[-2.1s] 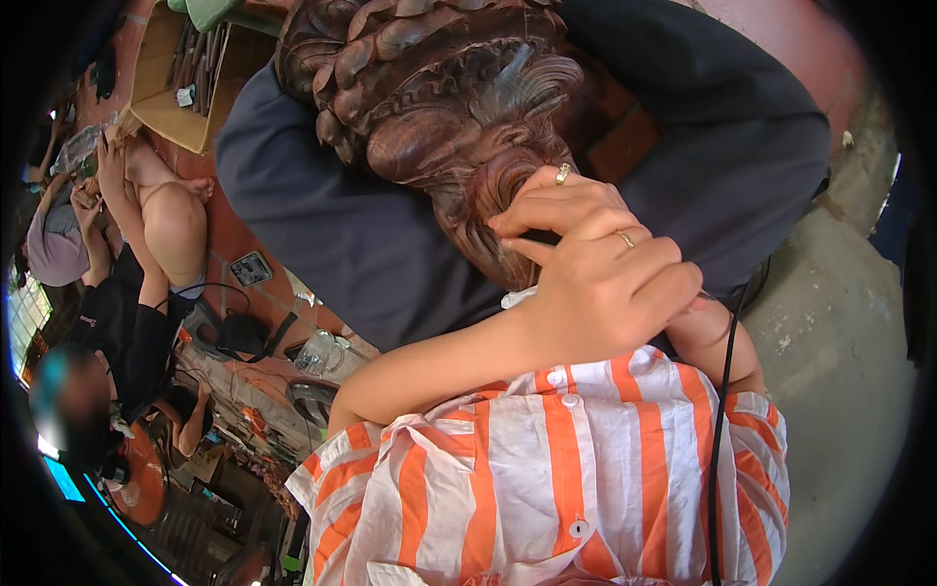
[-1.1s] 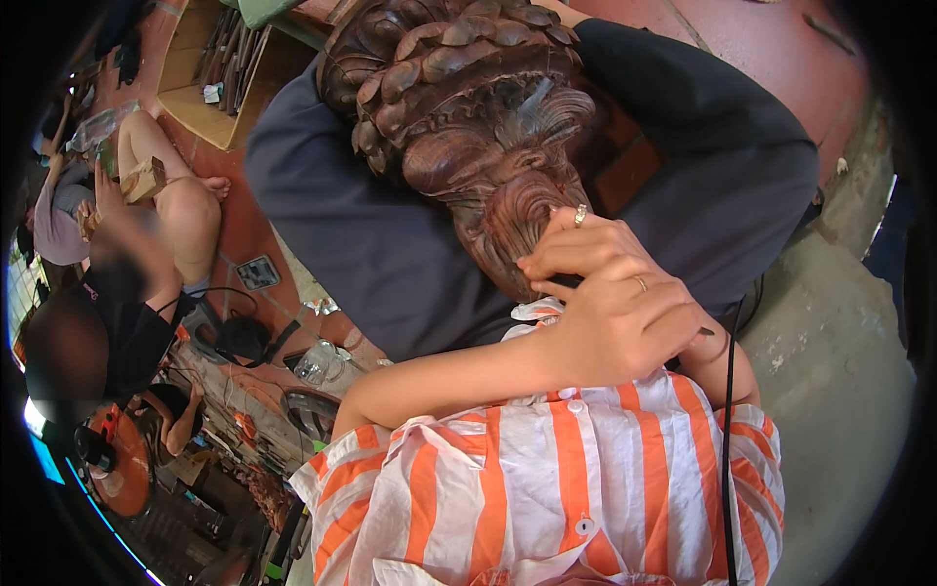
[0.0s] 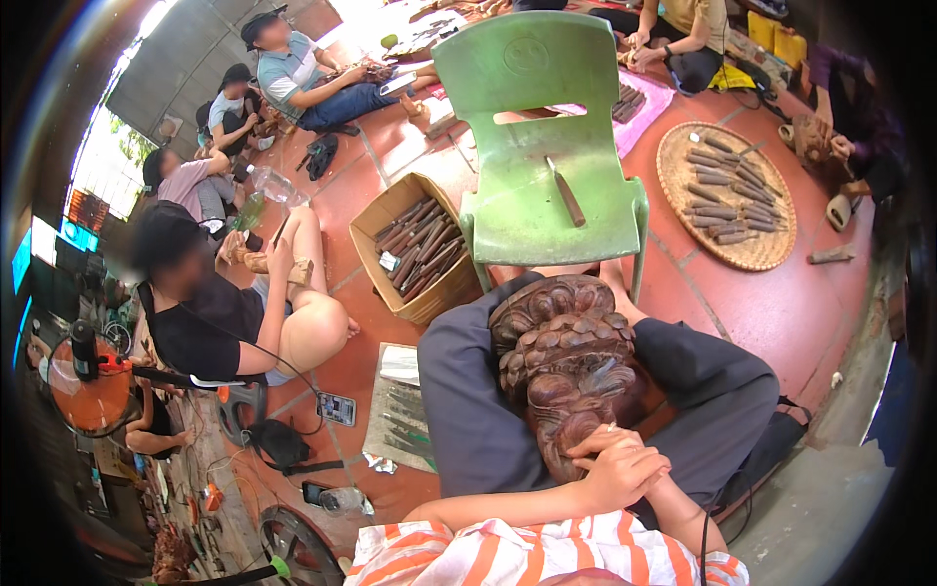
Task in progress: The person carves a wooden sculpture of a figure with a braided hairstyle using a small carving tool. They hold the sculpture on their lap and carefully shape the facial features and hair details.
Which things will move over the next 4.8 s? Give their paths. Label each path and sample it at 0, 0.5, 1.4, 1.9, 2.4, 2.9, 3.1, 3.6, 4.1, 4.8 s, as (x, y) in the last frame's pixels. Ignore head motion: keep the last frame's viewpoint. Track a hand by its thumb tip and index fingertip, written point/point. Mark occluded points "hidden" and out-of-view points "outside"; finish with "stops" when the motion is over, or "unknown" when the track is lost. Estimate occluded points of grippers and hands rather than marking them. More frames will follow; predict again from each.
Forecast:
flat dark metal carving blade: (590, 456) (596, 456) (595, 461) (596, 462) (596, 480) (601, 465) (592, 442) (570, 390) (573, 400) (573, 389)
left hand: (657, 474)/(659, 464) (663, 476)/(667, 462) (661, 483)/(664, 470) (661, 481)/(660, 486) (664, 495)/(667, 486) (681, 476)/(691, 455) (646, 388)/(648, 369) (584, 371)/(576, 364) (586, 373)/(580, 363) (588, 365)/(583, 355)
right hand: (578, 475)/(578, 460) (582, 472)/(582, 462) (584, 471)/(583, 459) (580, 473)/(583, 462) (581, 492)/(588, 479) (589, 470)/(590, 449) (586, 452)/(584, 434) (562, 455)/(571, 449) (559, 455)/(570, 449) (557, 445)/(568, 441)

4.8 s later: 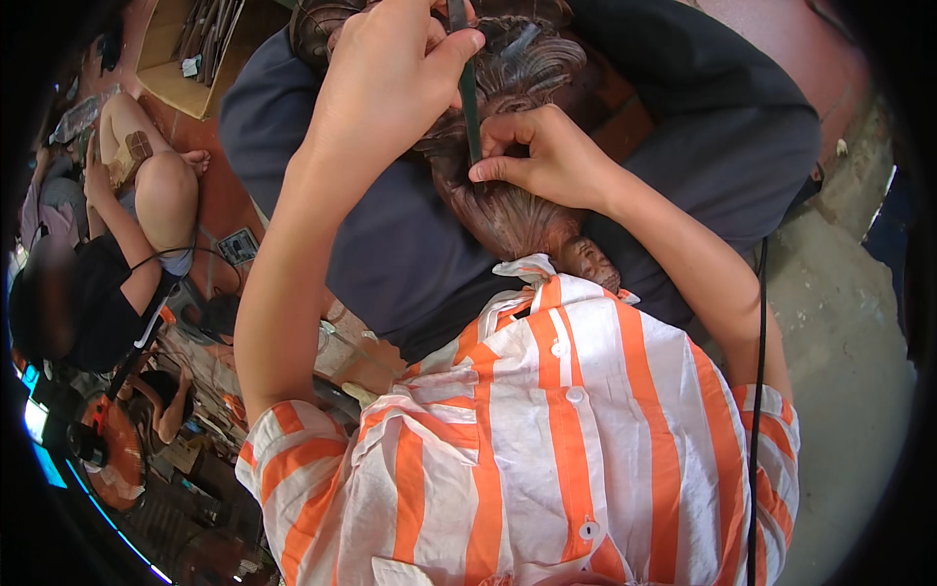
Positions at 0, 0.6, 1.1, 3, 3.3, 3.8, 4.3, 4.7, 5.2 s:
flat dark metal carving blade: (468, 88) (472, 101) (470, 100) (474, 92) (473, 76) (487, 102) (483, 79) (488, 76) (510, 70)
left hand: (478, 35)/(462, 21) (477, 51)/(467, 33) (478, 52)/(461, 45) (486, 52)/(467, 43) (488, 31)/(465, 22) (500, 59)/(471, 53) (496, 44)/(465, 35) (508, 35)/(484, 27) (539, 1)/outside
right hand: (476, 188)/(495, 174) (482, 197)/(498, 181) (484, 201)/(502, 185) (488, 203)/(502, 189) (476, 178)/(490, 167) (494, 203)/(505, 191) (483, 185)/(498, 178) (482, 178)/(497, 169) (500, 161)/(509, 149)

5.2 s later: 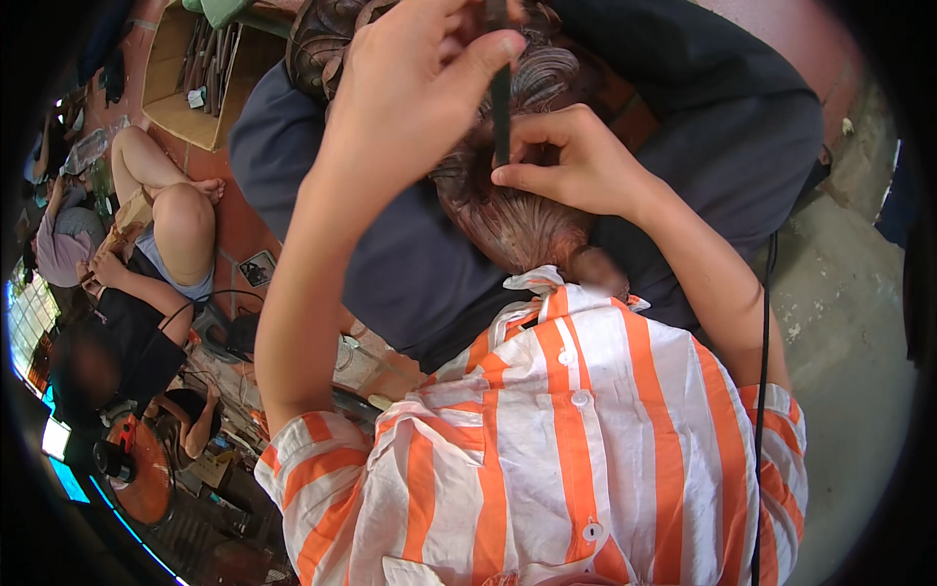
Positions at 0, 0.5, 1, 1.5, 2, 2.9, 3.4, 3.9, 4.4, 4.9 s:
flat dark metal carving blade: (501, 91) (568, 245) (523, 211) (530, 223) (529, 213) (536, 196) (536, 207) stops
left hand: (517, 21)/(513, 18) (712, 291)/(691, 265) (693, 299)/(654, 263) (700, 276)/(660, 249) (707, 265)/(667, 243) (722, 236)/(672, 214) (716, 236)/(667, 221) (718, 236)/(670, 222) (715, 231)/(669, 219) (714, 240)/(666, 224)
right hand: (502, 180)/(511, 166) (525, 275)/(524, 243) (517, 277)/(513, 242) (517, 274)/(510, 236) (513, 265)/(505, 225) (519, 248)/(506, 207) (512, 256)/(501, 211) (505, 251)/(503, 215) stops

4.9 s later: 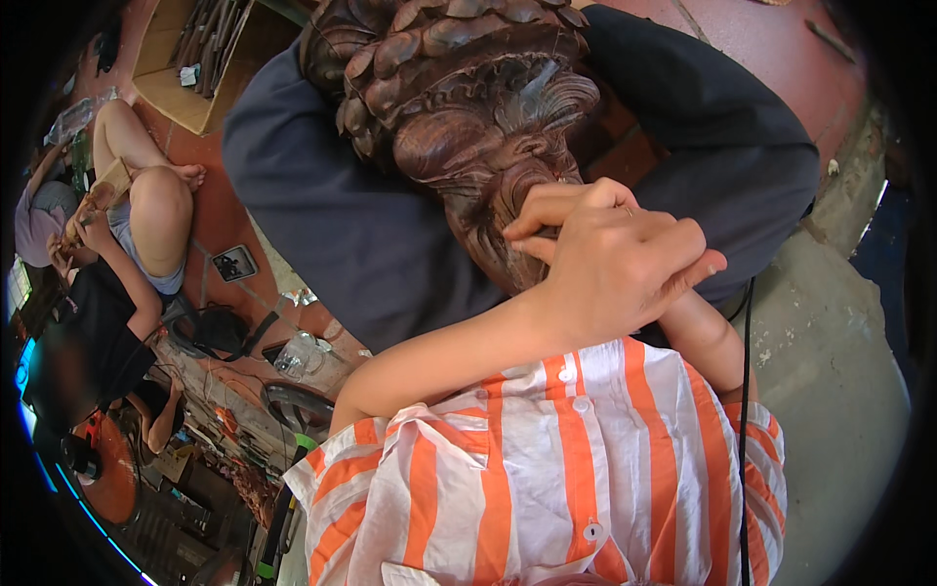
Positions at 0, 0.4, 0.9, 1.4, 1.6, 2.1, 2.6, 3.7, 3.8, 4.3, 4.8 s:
flat dark metal carving blade: (548, 233) (548, 221) (536, 228) (544, 251) (531, 231) (523, 232) (529, 252) (542, 250) (532, 223) (529, 257) (528, 245)
left hand: (714, 283)/(672, 264) (718, 268)/(675, 250) (701, 307)/(661, 282) (717, 309)/(676, 283) (708, 288)/(665, 269) (714, 303)/(654, 276) (722, 322)/(659, 292) (724, 318)/(678, 292) (719, 283)/(666, 262) (724, 350)/(663, 307) (699, 324)/(663, 294)
right hand: (519, 270)/(516, 236) (528, 272)/(519, 232) (521, 278)/(517, 239) (521, 281)/(515, 242) (515, 279)/(509, 242) (514, 281)/(510, 243) (511, 275)/(510, 240) (522, 295)/(511, 235) (520, 297)/(506, 231) (526, 326)/(500, 233) (613, 346)/(499, 242)

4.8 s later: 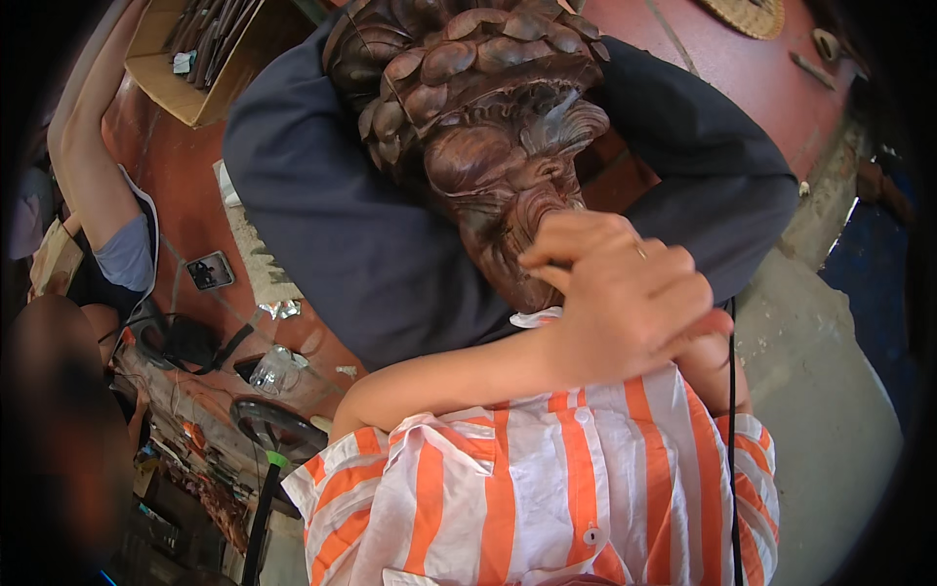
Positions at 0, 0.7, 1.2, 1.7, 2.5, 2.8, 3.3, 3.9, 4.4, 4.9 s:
flat dark metal carving blade: (561, 264) (735, 215) (744, 197) (706, 189) (241, 269) (290, 246) hidden hidden hidden hidden
wooden-handled carving chisel: hidden hidden hidden hidden hidden hidden hidden (226, 44) (196, 73) (661, 377)
left hand: (708, 333)/(677, 308) (656, 423)/(684, 400) (625, 417)/(640, 401) (630, 417)/(641, 401) (239, 265)/(251, 255) (304, 236)/(310, 239) (194, 168)/(193, 169) (228, 59)/(234, 59) (195, 74)/(197, 67) (544, 359)/(570, 344)
right hand: (654, 354)/(532, 260) (703, 184)/(679, 189) (748, 175)/(706, 185) (679, 176)/(646, 212) (608, 238)/(599, 232) (603, 226)/(595, 222) (680, 147)/(675, 149) (676, 161)/(668, 167) (708, 165)/(697, 166) (608, 395)/(602, 357)

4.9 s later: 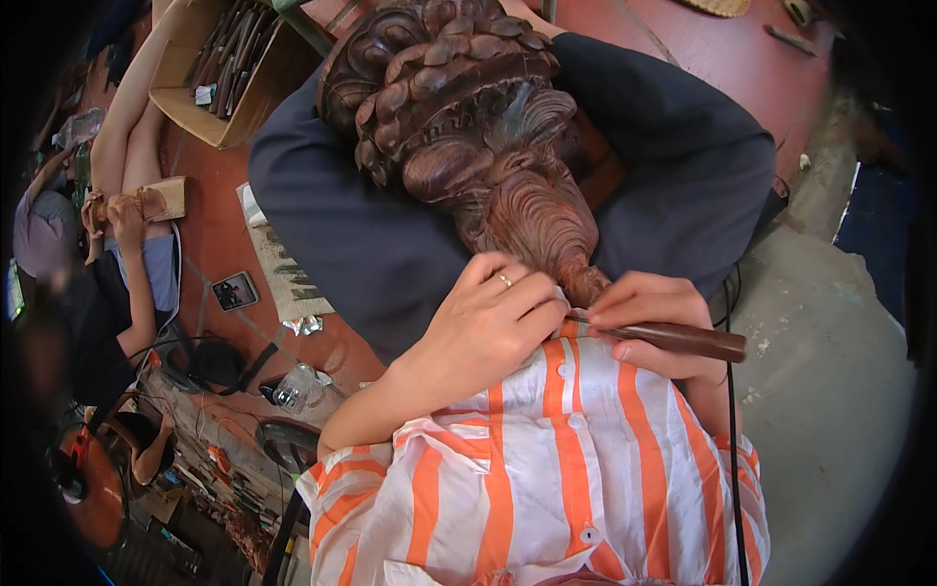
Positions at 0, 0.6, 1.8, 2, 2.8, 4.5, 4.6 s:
wooden-handled carving chisel: (662, 337) (583, 317) (573, 318) (571, 318) (575, 319) (561, 293) (566, 292)
left hand: (542, 331)/(563, 311) (672, 405)/(661, 384) (669, 400)/(647, 385) (666, 392)/(641, 386) (673, 395)/(654, 380) (633, 370)/(634, 353) (639, 371)/(637, 354)
right hand: (610, 362)/(597, 320) (551, 312)/(549, 285) (546, 305)/(543, 288) (545, 307)/(541, 288) (553, 328)/(541, 297) (540, 295)/(542, 271) (543, 294)/(544, 269)

